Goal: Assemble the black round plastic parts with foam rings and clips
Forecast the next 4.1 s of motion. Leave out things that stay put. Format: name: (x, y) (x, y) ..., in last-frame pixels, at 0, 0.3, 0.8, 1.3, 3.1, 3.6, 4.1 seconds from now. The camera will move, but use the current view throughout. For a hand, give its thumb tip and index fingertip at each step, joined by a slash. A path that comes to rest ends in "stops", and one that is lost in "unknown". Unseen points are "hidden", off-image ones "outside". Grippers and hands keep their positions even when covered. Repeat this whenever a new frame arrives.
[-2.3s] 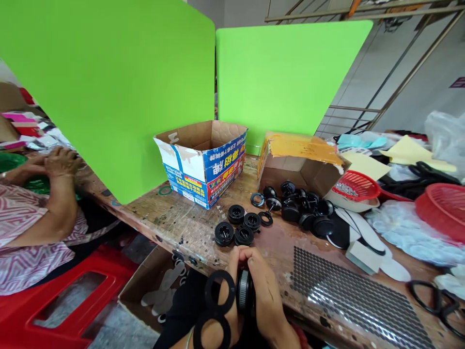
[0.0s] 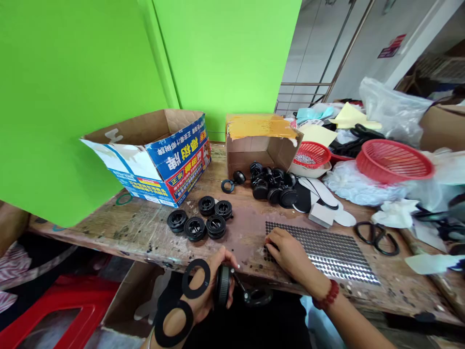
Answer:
black round plastic part with hinged ring: (225, 286) (226, 277) (227, 279) (228, 280) (224, 268) (219, 268) (227, 268)
left hand: (227, 249)/(236, 269) (223, 240)/(235, 262) unknown
right hand: (269, 243)/(267, 249) (269, 244)/(266, 249) (245, 257)/(247, 265) (239, 269)/(231, 273) (244, 261)/(234, 264) (246, 272)/(232, 264) (252, 267)/(252, 273)

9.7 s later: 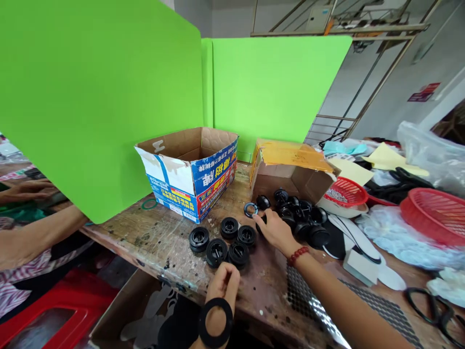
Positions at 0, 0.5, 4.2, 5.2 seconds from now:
black round plastic part with hinged ring: (262, 203) (259, 202) (253, 323) (254, 324)
left hand: (237, 267)/(237, 284) (255, 282)/(245, 293) unknown
right hand: (256, 216)/(261, 218) (250, 206)/(254, 209) (274, 303)/(270, 311) (268, 305)/(267, 316)

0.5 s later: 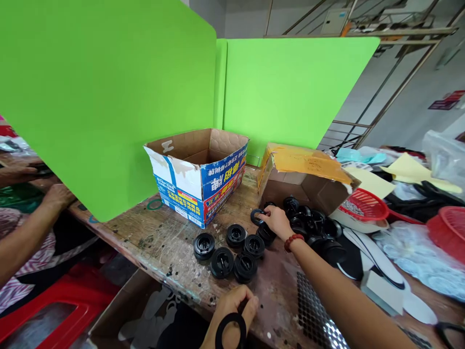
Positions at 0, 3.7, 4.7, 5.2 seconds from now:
black round plastic part with hinged ring: (268, 209) outside outside outside
right hand: (259, 213)/(262, 216) (288, 330)/(283, 340) (280, 331)/(279, 344) (279, 336)/outside

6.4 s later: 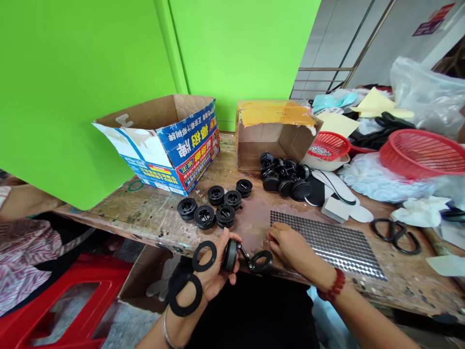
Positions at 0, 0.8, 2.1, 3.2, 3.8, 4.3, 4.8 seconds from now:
black round plastic part with hinged ring: (232, 256) (237, 257) (240, 276) (234, 258) (242, 260) (242, 272) (241, 272)
left hand: (232, 226)/(240, 240) (239, 235)/(243, 233) (253, 246)/(249, 246) (233, 230)/(233, 239) (238, 231)/(243, 247) (243, 243)/(244, 260) unknown
right hand: (273, 240)/(271, 246) (248, 245)/(247, 254) (250, 244)/(253, 251) (258, 250)/(256, 257) (253, 243)/(252, 250) (260, 269)/(250, 267) (263, 273)/(253, 272)

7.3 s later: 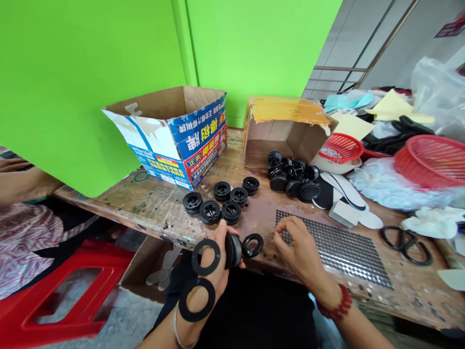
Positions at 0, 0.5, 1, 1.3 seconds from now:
black round plastic part with hinged ring: hidden (240, 255) (233, 250) (232, 251)
right hand: (277, 232)/(275, 237) (258, 251)/(255, 257) (258, 266)/(245, 256) (277, 232)/(268, 244)

